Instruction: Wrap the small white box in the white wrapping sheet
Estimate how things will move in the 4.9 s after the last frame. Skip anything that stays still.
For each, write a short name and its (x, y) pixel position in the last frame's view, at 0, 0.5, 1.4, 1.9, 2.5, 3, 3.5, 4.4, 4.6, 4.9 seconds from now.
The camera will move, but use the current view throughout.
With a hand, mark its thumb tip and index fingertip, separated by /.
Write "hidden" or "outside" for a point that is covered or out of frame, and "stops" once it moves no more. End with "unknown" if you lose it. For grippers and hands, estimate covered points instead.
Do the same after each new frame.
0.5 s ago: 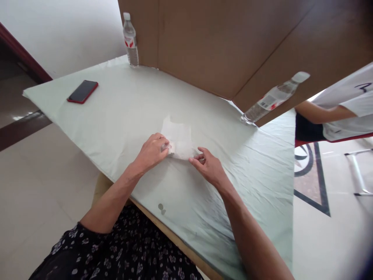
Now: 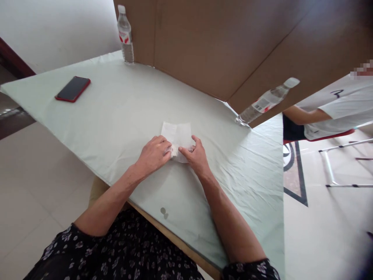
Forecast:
white bubble wrap sheet: (177, 139) (176, 136) (168, 133) (168, 130) (170, 136) (172, 135) (170, 143) (169, 153) (170, 150) (170, 145)
left hand: (167, 151)/(170, 150) (169, 150)/(171, 151) (171, 150)/(173, 146) (172, 150)/(176, 141) (172, 150)/(176, 147) (171, 150)/(176, 145) (168, 150)/(162, 138) (164, 154)/(172, 143) (169, 151)/(162, 151) (169, 145)/(162, 147)
right hand: (179, 148)/(190, 135) (178, 143)/(186, 130) (178, 152)/(172, 132) (175, 140)/(176, 130) (172, 131)/(175, 129) (171, 127)/(169, 129) (172, 137)/(167, 139) (174, 156)/(164, 149) (172, 150)/(168, 149) (171, 151)/(169, 137)

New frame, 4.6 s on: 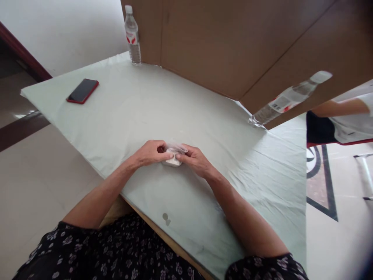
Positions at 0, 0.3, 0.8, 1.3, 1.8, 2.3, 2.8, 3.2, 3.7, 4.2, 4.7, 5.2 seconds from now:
small white box with red logo: (173, 159) (173, 155) (172, 154) (173, 156) (172, 158) (172, 157) (174, 159) (172, 156) (170, 153) (175, 149) stops
left hand: (172, 154)/(166, 154) (173, 148)/(166, 150) (173, 154)/(173, 141) (173, 154)/(172, 135) (172, 156)/(172, 135) (172, 155)/(173, 137) (174, 158)/(176, 140) (173, 150)/(175, 147) (172, 147)/(174, 146) (172, 143)/(173, 141) (166, 149)/(168, 132) (163, 153)/(166, 131)
right hand: (175, 154)/(171, 151) (174, 154)/(173, 139) (175, 147)/(177, 137) (175, 152)/(173, 145) (178, 153)/(182, 133) (177, 150)/(180, 137) (180, 138)/(182, 133) (177, 147)/(175, 142) (179, 153)/(175, 145) (171, 156)/(178, 134) (177, 154)/(185, 131) (196, 139)/(194, 130)

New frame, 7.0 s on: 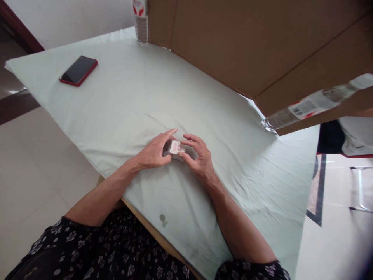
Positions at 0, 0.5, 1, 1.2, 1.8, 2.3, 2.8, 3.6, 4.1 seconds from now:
white bubble wrap sheet: (176, 149) (178, 150) (178, 151) (179, 153) (180, 156) (179, 143) (182, 146) (182, 145) (184, 143)
small white box with red logo: (177, 149) (178, 150) (178, 151) (179, 153) (179, 155) (177, 147) (177, 157) (176, 160) hidden
left hand: (169, 155)/(179, 129) (169, 156)/(182, 131) (173, 157)/(180, 131) (179, 153)/(178, 132) (177, 163)/(184, 134) (175, 156)/(176, 125) (179, 162)/(179, 128) (175, 146)/(178, 139) (179, 153)/(180, 140)
right hand: (179, 152)/(179, 143) (182, 146)/(179, 148) (184, 146)/(183, 149) (185, 146)/(183, 149) (199, 139)/(196, 142) (192, 141)/(189, 134) (196, 134)/(193, 143) (193, 139)/(195, 131) (192, 144)/(190, 134)

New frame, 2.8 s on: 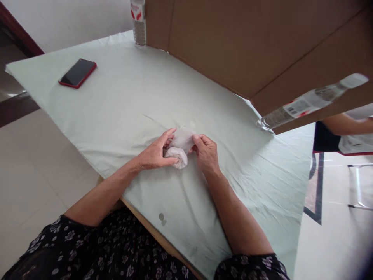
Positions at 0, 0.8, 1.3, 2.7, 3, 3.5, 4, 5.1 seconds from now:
white bubble wrap sheet: (180, 146) (180, 145) (182, 142) (180, 149) (179, 154) (178, 154) (177, 154) (174, 148)
small white box with red logo: (175, 156) (174, 159) hidden (175, 155) (174, 155) (226, 162) (232, 165) (229, 164)
left hand: (177, 162)/(177, 129) (173, 146)/(176, 139) (177, 152)/(177, 140) (164, 143)/(165, 139) (159, 150)/(166, 143) (159, 146)/(162, 140) (152, 143)/(156, 134) (163, 162)/(172, 143)
right hand: (193, 134)/(190, 142) (190, 139)/(193, 131) (190, 144)/(187, 134) (178, 188)/(171, 182) (179, 162)/(180, 148) (223, 163)/(229, 152) (199, 165)/(199, 151) (226, 168)/(228, 150)

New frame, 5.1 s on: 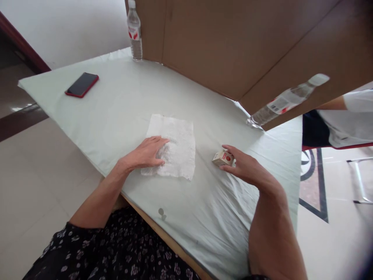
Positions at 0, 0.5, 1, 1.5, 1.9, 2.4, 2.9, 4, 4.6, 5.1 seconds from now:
white bubble wrap sheet: (171, 146) (170, 146) (170, 146) (170, 146) (170, 146) (170, 146) (170, 146) (170, 146) (175, 137) (173, 136)
small white box with red logo: (223, 159) (192, 142) (171, 146) stops
left hand: (162, 159)/(170, 142) (164, 163)/(168, 136) (164, 163)/(167, 135) (163, 159)/(166, 133) (163, 161)/(165, 134) (162, 161)/(165, 135) (163, 162)/(166, 136) (155, 175)/(163, 167) (165, 146)/(166, 147) (171, 143)/(167, 145)
right hand: (221, 163)/(222, 147) (190, 147)/(190, 132) (174, 154)/(171, 137) (175, 154)/(171, 139) (173, 153)/(171, 141) (173, 154)/(170, 141) (173, 154)/(170, 141) (173, 154)/(169, 140) (188, 146)/(179, 137) (177, 144)/(180, 146)

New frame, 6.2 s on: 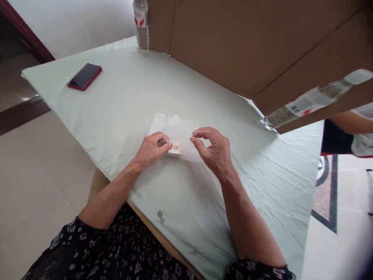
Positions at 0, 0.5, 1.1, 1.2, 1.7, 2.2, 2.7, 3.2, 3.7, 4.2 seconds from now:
white bubble wrap sheet: (177, 138) (174, 133) (174, 132) (174, 133) (178, 131) (182, 132) (183, 133) (184, 139) (184, 136) (180, 134)
left hand: (173, 144)/(169, 145) (163, 143)/(164, 140) (156, 143)/(146, 135) (158, 143)/(152, 139) (159, 143)/(154, 145) (168, 143)/(170, 143) (171, 147)/(175, 147) stops
right hand: (192, 137)/(191, 140) (175, 152)/(170, 150) (170, 150)/(167, 147) (170, 150)/(167, 147) (170, 150)/(167, 147) (174, 154)/(170, 143) (188, 147)/(179, 139) (193, 147)/(200, 140) (188, 147)/(198, 126) (179, 140)/(190, 125)

